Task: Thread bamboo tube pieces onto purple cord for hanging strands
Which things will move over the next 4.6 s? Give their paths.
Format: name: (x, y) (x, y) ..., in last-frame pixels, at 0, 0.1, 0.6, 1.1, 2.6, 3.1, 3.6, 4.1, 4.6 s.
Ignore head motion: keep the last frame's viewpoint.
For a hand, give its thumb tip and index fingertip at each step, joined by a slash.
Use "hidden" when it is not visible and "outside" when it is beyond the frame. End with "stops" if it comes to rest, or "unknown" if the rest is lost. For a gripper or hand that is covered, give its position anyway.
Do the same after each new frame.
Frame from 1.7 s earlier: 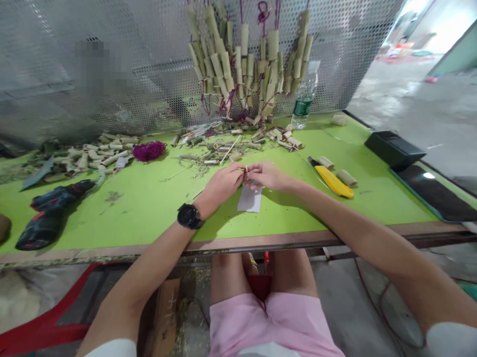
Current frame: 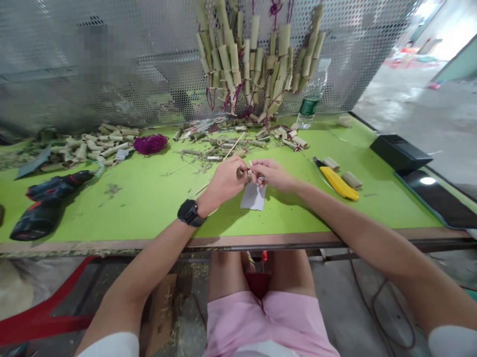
left hand: (245, 172)/(245, 177) (244, 171)/(245, 176) (246, 169)/(247, 174) (247, 167)/(248, 172) (248, 162)/(246, 166) (250, 164)/(248, 169) (250, 166)/(249, 170) (249, 167)/(249, 169) (247, 170)/(246, 173)

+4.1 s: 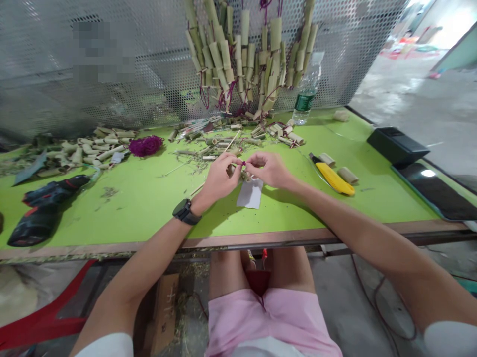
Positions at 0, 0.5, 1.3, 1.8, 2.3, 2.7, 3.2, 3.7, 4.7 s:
right hand: (241, 167)/(246, 171) (241, 170)/(243, 173) (246, 162)/(251, 164) (244, 169)/(240, 166) (243, 168)/(246, 176) (242, 166)/(253, 176) (247, 165)/(258, 174) (257, 150)/(264, 164) (242, 160)/(258, 172)

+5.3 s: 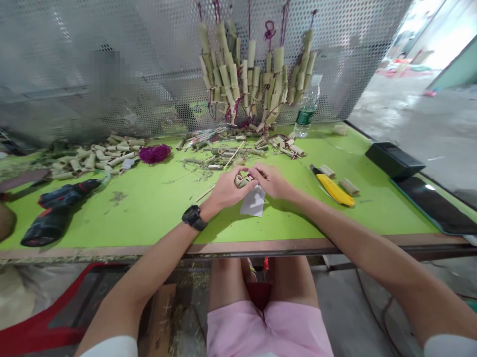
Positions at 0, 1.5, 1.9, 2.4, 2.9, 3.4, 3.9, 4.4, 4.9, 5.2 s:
left hand: (256, 181)/(250, 173) (250, 177)/(245, 164) (251, 175)/(245, 160) (245, 183)/(242, 180) (252, 182)/(246, 179) (253, 178)/(248, 172) (251, 174)/(248, 176) (248, 174)/(247, 180) (256, 182)/(249, 167) (257, 177)/(249, 174)
right hand: (246, 169)/(253, 180) (250, 169)/(259, 178) (250, 167)/(258, 177) (250, 169)/(259, 176) (248, 170)/(258, 179) (251, 164)/(257, 174) stops

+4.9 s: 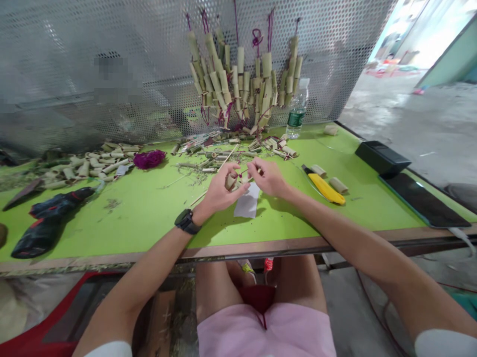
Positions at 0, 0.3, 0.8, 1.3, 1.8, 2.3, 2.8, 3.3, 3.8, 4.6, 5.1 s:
left hand: (248, 184)/(240, 169) (248, 180)/(241, 176) (241, 169)/(243, 175) (241, 170)/(239, 178) (245, 174)/(244, 176) (249, 183)/(238, 177) (244, 178)/(241, 171) (238, 174)/(242, 176) (247, 181)/(241, 172) (249, 184)/(245, 170) (247, 180)/(242, 165)
right hand: (243, 164)/(250, 175) (243, 164)/(250, 175) (242, 164)/(249, 175) (242, 163)/(250, 175) (242, 167)/(250, 177) (242, 166)/(248, 177) (241, 162)/(245, 175) (243, 162)/(244, 173) (243, 162)/(243, 171) (239, 176)/(240, 175) (242, 176)/(242, 180)

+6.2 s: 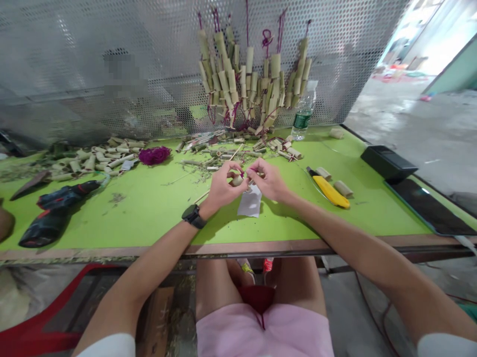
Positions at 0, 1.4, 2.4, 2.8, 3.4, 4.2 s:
bamboo tube strand on purple cord: (242, 179) (243, 179) (246, 179) (238, 187) (245, 181) (242, 143)
left hand: (247, 178)/(241, 172) (246, 179)/(238, 172) (241, 174)/(245, 180) (245, 187)/(234, 189) (247, 186)/(236, 185) (259, 122)/(241, 134)
right hand: (244, 171)/(248, 174) (242, 172)/(247, 176) (258, 166)/(254, 167) (257, 174)/(256, 174) (246, 183)/(260, 186) (253, 172)/(247, 155)

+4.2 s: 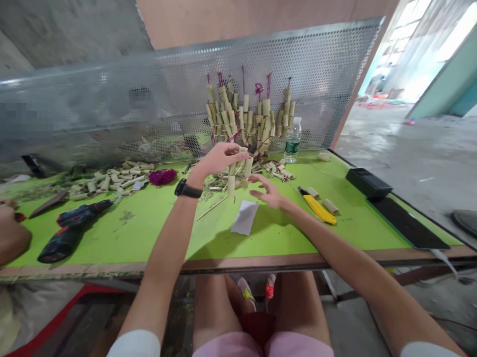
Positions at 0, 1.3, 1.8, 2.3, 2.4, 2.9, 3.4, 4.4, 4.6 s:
bamboo tube strand on purple cord: (239, 169) (244, 184) (255, 185) (253, 191) (252, 192) (247, 191) (249, 190) (257, 195) (254, 194)
left hand: (252, 153)/(238, 161) (250, 174)/(245, 179) (260, 173)/(256, 180) (254, 195)/(250, 194) (248, 195)/(245, 193) (236, 196)/(239, 195) (238, 195)/(242, 193) (243, 198)/(248, 192) (236, 194)/(239, 190)
right hand: (250, 192)/(245, 177) (254, 187)/(257, 200) (262, 177)/(272, 182) (264, 191)/(262, 187) (264, 190)/(263, 188) (263, 187)/(266, 188) (263, 188)/(263, 188) (287, 180)/(285, 180) (290, 176)/(289, 180)

